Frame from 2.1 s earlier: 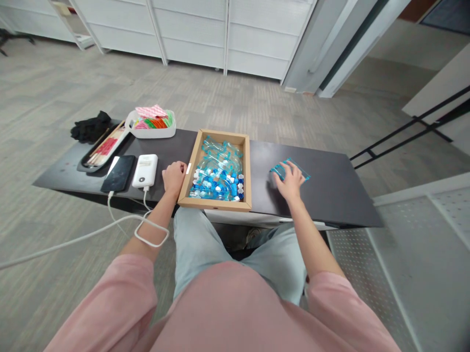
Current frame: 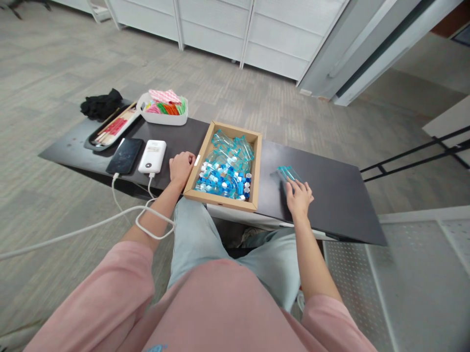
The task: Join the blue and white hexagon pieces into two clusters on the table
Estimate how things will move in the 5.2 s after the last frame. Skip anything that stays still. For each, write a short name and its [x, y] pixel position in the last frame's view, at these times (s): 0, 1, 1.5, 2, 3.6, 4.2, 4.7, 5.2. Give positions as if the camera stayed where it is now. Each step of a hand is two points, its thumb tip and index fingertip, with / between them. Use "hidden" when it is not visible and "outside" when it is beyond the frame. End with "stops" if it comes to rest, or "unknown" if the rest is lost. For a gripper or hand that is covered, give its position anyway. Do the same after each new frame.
bunch of clear teal track pieces: [291, 178] [290, 177] [257, 161] hidden hidden hidden hidden hidden
left hand: [193, 158]/[194, 161] [193, 158]/[195, 161] [194, 158]/[195, 161] [194, 158]/[195, 161] [193, 154]/[195, 151] [203, 148]/[204, 144] unknown
right hand: [289, 184]/[286, 177] [286, 187]/[286, 177] [258, 167]/[253, 158] [259, 166]/[255, 163] [286, 187]/[290, 180] stops

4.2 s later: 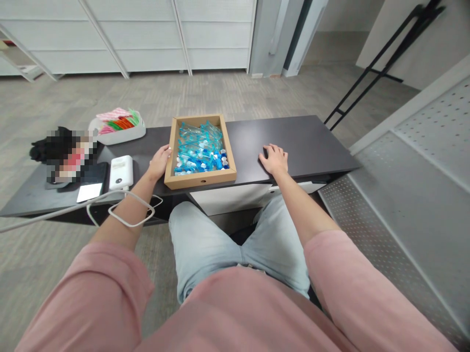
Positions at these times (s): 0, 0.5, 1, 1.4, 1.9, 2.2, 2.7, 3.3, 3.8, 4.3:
clear teal straight track piece: hidden hidden hidden hidden hidden hidden hidden [196, 143] [199, 141] [215, 135]
right hand: [261, 155]/[263, 148] [261, 155]/[264, 148] [261, 155]/[264, 148] [261, 155]/[264, 148] [261, 155]/[263, 151] [243, 147]/[242, 145] [203, 162]/[205, 156] [202, 151]/[202, 148] [204, 144]/[203, 143] [215, 144]/[216, 132]

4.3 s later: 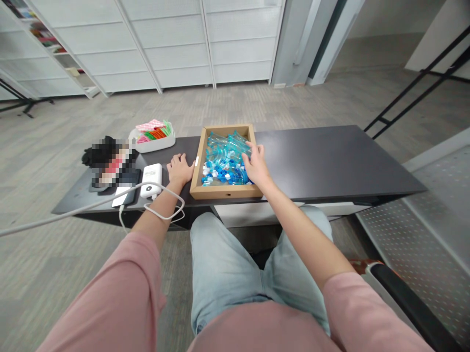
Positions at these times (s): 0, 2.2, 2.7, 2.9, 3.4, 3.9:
clear teal straight track piece: [242, 146] [358, 134] stops
right hand: [242, 155]/[243, 142] [357, 143]/[353, 138] [359, 141]/[354, 137] [356, 140]/[360, 135] [380, 127]/[398, 119] [253, 127]/[252, 118]

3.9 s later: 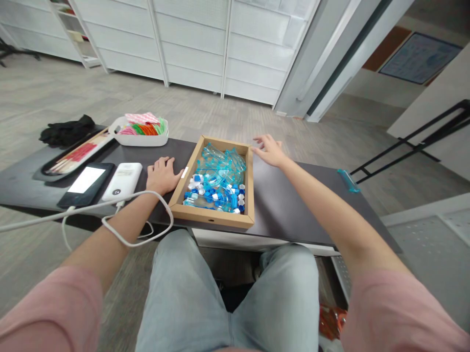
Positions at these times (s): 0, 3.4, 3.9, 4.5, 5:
right hand: [253, 150]/[253, 140] [333, 185]/[331, 180] [345, 182]/[347, 179] [404, 163]/[381, 168] [245, 170]/[239, 161]

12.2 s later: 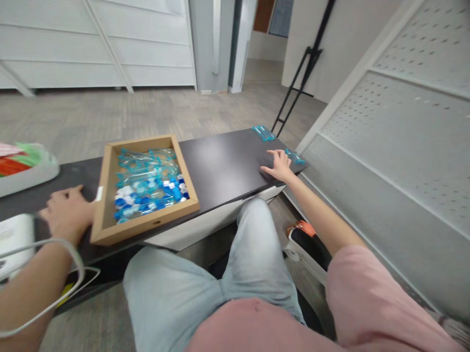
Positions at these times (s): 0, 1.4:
right hand: [261, 168]/[265, 154] [145, 191]/[144, 193]

